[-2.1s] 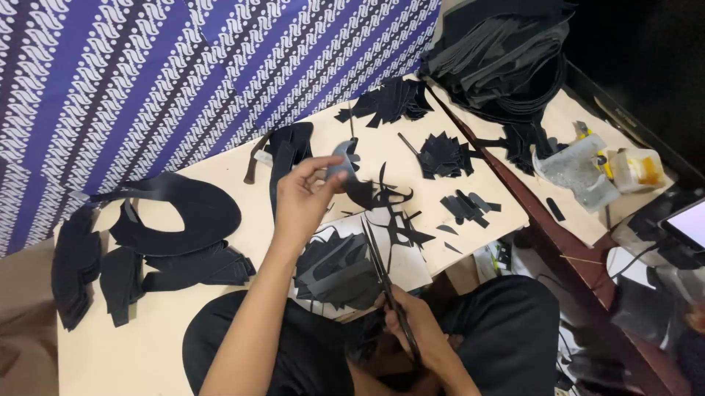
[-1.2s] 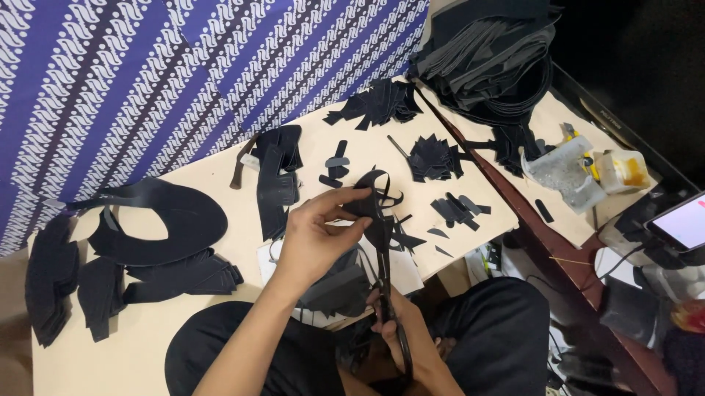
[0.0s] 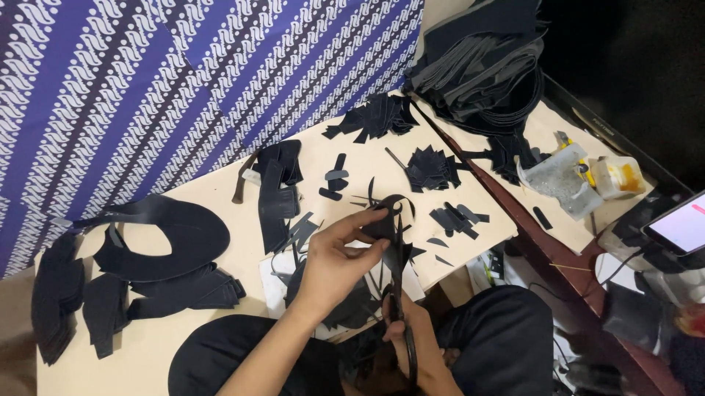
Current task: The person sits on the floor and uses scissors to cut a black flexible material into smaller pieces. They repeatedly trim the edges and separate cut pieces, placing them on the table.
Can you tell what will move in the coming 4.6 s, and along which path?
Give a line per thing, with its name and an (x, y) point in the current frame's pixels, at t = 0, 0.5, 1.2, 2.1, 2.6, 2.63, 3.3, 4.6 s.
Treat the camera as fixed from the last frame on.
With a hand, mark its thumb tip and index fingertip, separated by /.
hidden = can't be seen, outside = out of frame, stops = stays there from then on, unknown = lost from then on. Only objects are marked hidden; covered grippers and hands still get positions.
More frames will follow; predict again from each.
large black scissors: (398, 295) (396, 294) (404, 292) (408, 281) (412, 281) (412, 281) (410, 284) (396, 288)
small black piece with a rounded end: (387, 228) (383, 227) (393, 236) (398, 249) (393, 253) (393, 253) (380, 226) (371, 211)
left hand: (383, 243)/(384, 215) (382, 242)/(381, 210) (392, 251)/(392, 219) (397, 263)/(403, 231) (390, 262)/(401, 232) (389, 262)/(401, 232) (358, 233)/(363, 192) (378, 235)/(341, 209)
right hand: (389, 330)/(386, 313) (395, 317)/(389, 327) (407, 317)/(391, 318) (413, 311)/(388, 312) (421, 307)/(393, 315) (420, 307)/(393, 315) (412, 312)/(397, 326) (394, 305)/(378, 327)

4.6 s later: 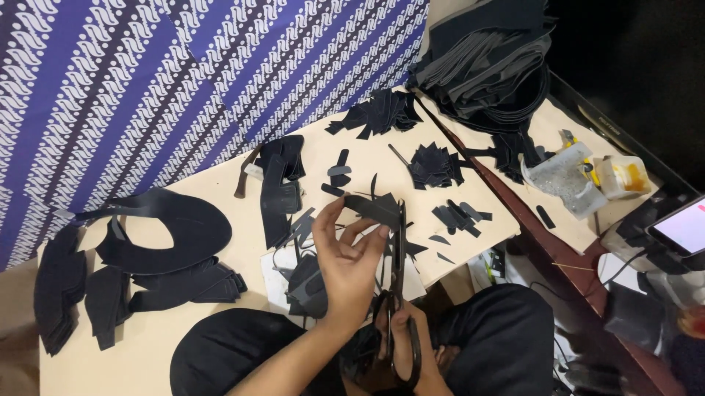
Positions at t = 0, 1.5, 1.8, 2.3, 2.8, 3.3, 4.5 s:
small black piece with a rounded end: (374, 209) (380, 211) (383, 210) (382, 210) (382, 210) (399, 218) (385, 235)
left hand: (381, 233)/(344, 206) (386, 234)/(378, 212) (383, 231)/(376, 204) (383, 233)/(379, 205) (383, 235)/(377, 198) (398, 248)/(398, 212) (385, 230)/(383, 241)
right hand: (395, 303)/(379, 325) (394, 305)/(376, 309) (424, 326)/(393, 323) (388, 301)/(389, 328) (391, 305)/(392, 328) (398, 297)/(391, 313) (403, 313)/(386, 329)

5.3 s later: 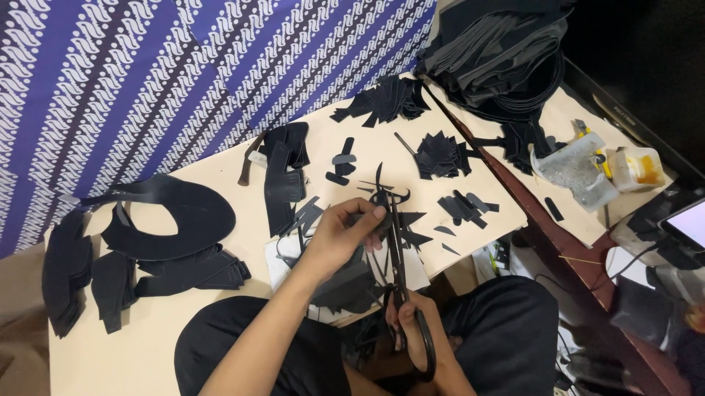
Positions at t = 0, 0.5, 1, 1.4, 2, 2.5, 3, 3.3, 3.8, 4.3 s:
large black scissors: (400, 279) (396, 272) (398, 273) (419, 263) (436, 259) (446, 260) (432, 262) (422, 250) (416, 228) (419, 242)
small black piece with a rounded end: (379, 211) (367, 228) (368, 214) (340, 201) (336, 181) stops
black offcut with a gray stripe: hidden hidden hidden hidden hidden hidden (372, 258) (376, 243) (402, 226) (410, 228)
oval black piece: hidden hidden hidden hidden hidden hidden hidden hidden (315, 235) (308, 194)
left hand: (385, 213)/(380, 228) (391, 231)/(384, 239) (384, 225)/(379, 234) (356, 210)/(346, 209) (366, 201)/(350, 192) (391, 223)/(377, 203) (366, 263)/(357, 254) (374, 232)/(368, 231) (328, 268)/(316, 243) (306, 213)/(301, 203)
right hand: (402, 305)/(390, 324) (407, 299)/(383, 313) (406, 300)/(393, 315) (419, 276)/(416, 309) (440, 265)/(428, 299) (447, 261)/(433, 294) (423, 273)/(420, 295) (390, 267)/(406, 267) (403, 244)/(419, 250) (401, 259)/(416, 271)

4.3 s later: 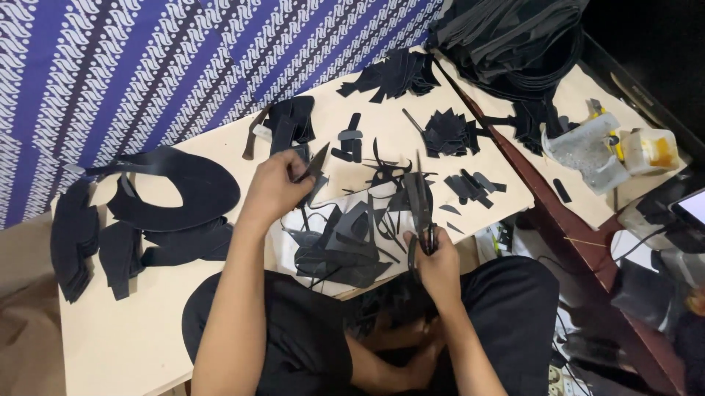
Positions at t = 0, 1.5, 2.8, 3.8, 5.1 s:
large black scissors: (424, 218) (392, 258) (394, 262) (392, 265) (406, 255)
oval black piece: (314, 166) (392, 169) (393, 171) (388, 173) (423, 189)
left hand: (312, 185)/(307, 176) (374, 205)/(385, 167) (378, 207)/(386, 169) (378, 200)/(382, 158) (403, 199)/(383, 216)
right hand: (406, 235)/(420, 247) (385, 281)/(373, 275) (391, 283)/(383, 286) (383, 281)/(391, 297) (399, 281)/(392, 290)

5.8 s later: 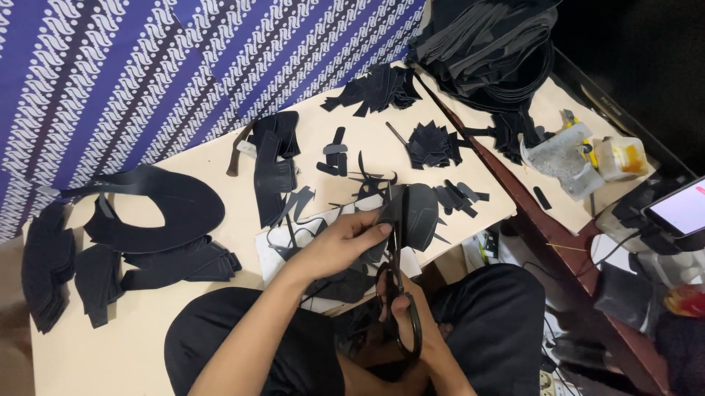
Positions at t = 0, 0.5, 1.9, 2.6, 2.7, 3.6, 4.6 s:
oval black piece: (413, 216) (413, 228) (393, 233) stops
small black rounded strip: hidden hidden (357, 201) (365, 188) (367, 189) (376, 201) (372, 201)
left hand: (390, 224)/(376, 242) (382, 218)/(382, 230) (372, 208)/(371, 216) (367, 204)/(366, 186) (368, 204)/(366, 184) (377, 211)/(375, 188) (376, 206)/(379, 217)
right hand: (404, 299)/(376, 297) (405, 298)/(382, 304) (399, 296)/(389, 315) (376, 286)/(388, 308) (379, 290)/(388, 309) stops

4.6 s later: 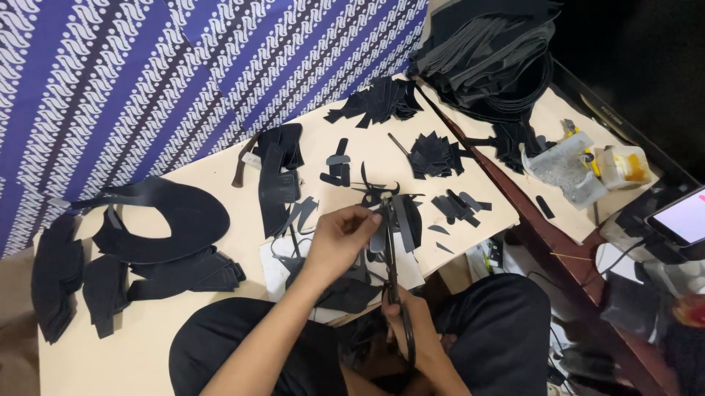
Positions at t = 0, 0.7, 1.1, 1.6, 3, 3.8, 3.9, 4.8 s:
large black scissors: (392, 279) (394, 280) (393, 281) (392, 279) (408, 264) (433, 260) (434, 261) (467, 231)
oval black piece: (395, 243) (395, 243) (395, 243) (395, 243) (395, 243) (380, 277) (381, 277) (400, 239)
small black rounded strip: (373, 211) (369, 237) (367, 227) (360, 228) (317, 187) (329, 185) stops
left hand: (377, 216)/(380, 226) (376, 221)/(378, 231) (375, 218)/(375, 227) (381, 227)/(379, 235) (325, 202)/(317, 197) (383, 283)/(377, 254) (375, 283)/(375, 255) (400, 242)/(401, 202)
right hand: (384, 296)/(387, 315) (398, 306)/(385, 319) (398, 305)/(389, 322) (396, 307)/(383, 317) (411, 281)/(401, 309) (438, 271)/(419, 301) (437, 271)/(418, 300) (409, 250)/(422, 247)

